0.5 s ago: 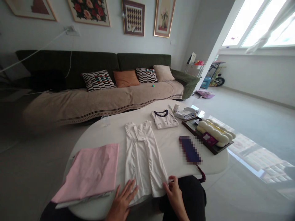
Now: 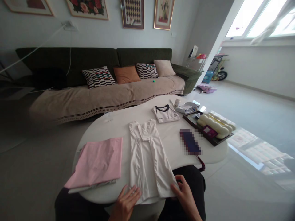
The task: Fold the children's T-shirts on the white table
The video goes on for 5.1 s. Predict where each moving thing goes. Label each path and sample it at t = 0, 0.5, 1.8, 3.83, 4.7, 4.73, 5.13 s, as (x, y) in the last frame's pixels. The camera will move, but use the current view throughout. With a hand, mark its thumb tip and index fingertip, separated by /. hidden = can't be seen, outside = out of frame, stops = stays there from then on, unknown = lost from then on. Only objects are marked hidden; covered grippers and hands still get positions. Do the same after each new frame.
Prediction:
white T-shirt with rainbow and kitty print: (149, 158) (148, 172) (147, 151) (155, 146) (155, 157) stops
left hand: (129, 205)/(144, 195) (128, 202)/(133, 205) (134, 134)/(136, 131) (131, 138)/(132, 139) (145, 162)/(144, 152) (148, 163)/(148, 152) (156, 170)/(156, 157)

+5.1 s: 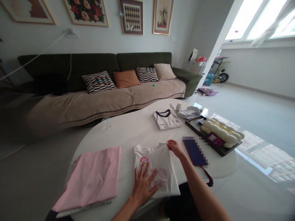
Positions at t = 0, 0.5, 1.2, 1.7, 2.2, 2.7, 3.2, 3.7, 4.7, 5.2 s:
white T-shirt with rainbow and kitty print: (156, 170) (148, 165) (144, 161) (151, 165) (158, 169) (162, 167) (171, 137) (169, 110) (160, 164) (160, 164)
left hand: (157, 187)/(157, 171) (157, 187)/(156, 170) (156, 187)/(156, 170) (149, 171)/(143, 158) (138, 166)/(136, 158) (139, 180)/(144, 172) (152, 154)/(156, 147) (162, 121)/(156, 119) (113, 201)/(115, 185) (112, 196)/(114, 185)
right hand: (166, 142)/(166, 142) (132, 149)/(133, 146) (133, 142)/(135, 140) (161, 158)/(165, 149) (169, 164)/(173, 155) (173, 172)/(173, 174) (178, 147)/(176, 147) (177, 116)/(179, 111) (138, 207)/(142, 187) (138, 206)/(142, 186)

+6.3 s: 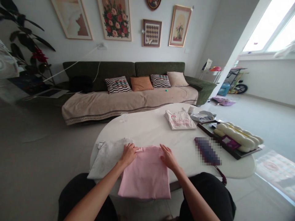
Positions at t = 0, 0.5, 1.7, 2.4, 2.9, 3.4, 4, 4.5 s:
pink T-shirt: (146, 172) (144, 172) hidden (152, 100) (153, 146) (154, 148) (157, 149) (161, 148)
left hand: (137, 153)/(140, 150) (127, 197)/(144, 188) unknown
right hand: (164, 157)/(160, 145) (163, 172)/(151, 166) unknown

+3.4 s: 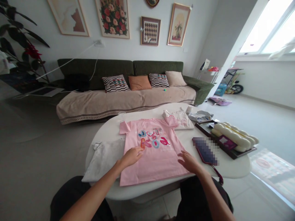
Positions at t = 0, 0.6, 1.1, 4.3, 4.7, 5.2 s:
pink T-shirt: (152, 149) (155, 150) (159, 148) (158, 154) (161, 151) (163, 150)
left hand: (143, 155)/(145, 152) (150, 155)/(146, 143) (153, 147)/(149, 140) (143, 129)/(138, 124) (160, 129)/(157, 125) (168, 125)/(167, 125)
right hand: (179, 161)/(176, 156) (169, 156)/(171, 147) (156, 158)/(156, 148) unknown

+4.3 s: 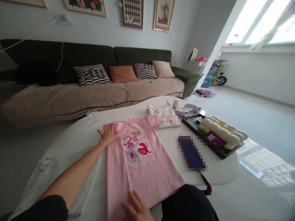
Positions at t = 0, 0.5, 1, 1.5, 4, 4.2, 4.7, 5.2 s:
pink T-shirt: (137, 161) (138, 161) (139, 161) (133, 165) (112, 219) (116, 191) (123, 179) (124, 177)
left hand: (120, 132)/(114, 125) (140, 130)/(137, 125) (150, 124)/(150, 123) (124, 129)/(122, 123) outside (98, 174)/(103, 172) (105, 154)/(106, 151) unknown

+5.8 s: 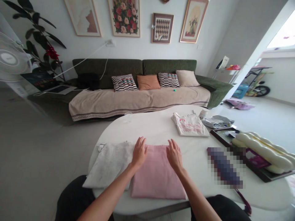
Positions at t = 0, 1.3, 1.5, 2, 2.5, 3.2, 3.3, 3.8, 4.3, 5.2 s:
pink T-shirt: (158, 172) (168, 194) (158, 189) (169, 167) (167, 166) (167, 165) (167, 165) (167, 165) (168, 167) (171, 177)
left hand: (146, 148)/(146, 140) (156, 184)/(160, 179) (144, 163)/(149, 157) (148, 160)/(149, 157) unknown
right hand: (168, 148)/(168, 141) (149, 184)/(152, 172) (164, 172)/(161, 168) (188, 156)/(188, 156) (186, 151)/(186, 151) (185, 145)/(185, 147) (185, 145)/(185, 146) (172, 158)/(177, 148) (168, 179)/(168, 164) (191, 174)/(191, 176)

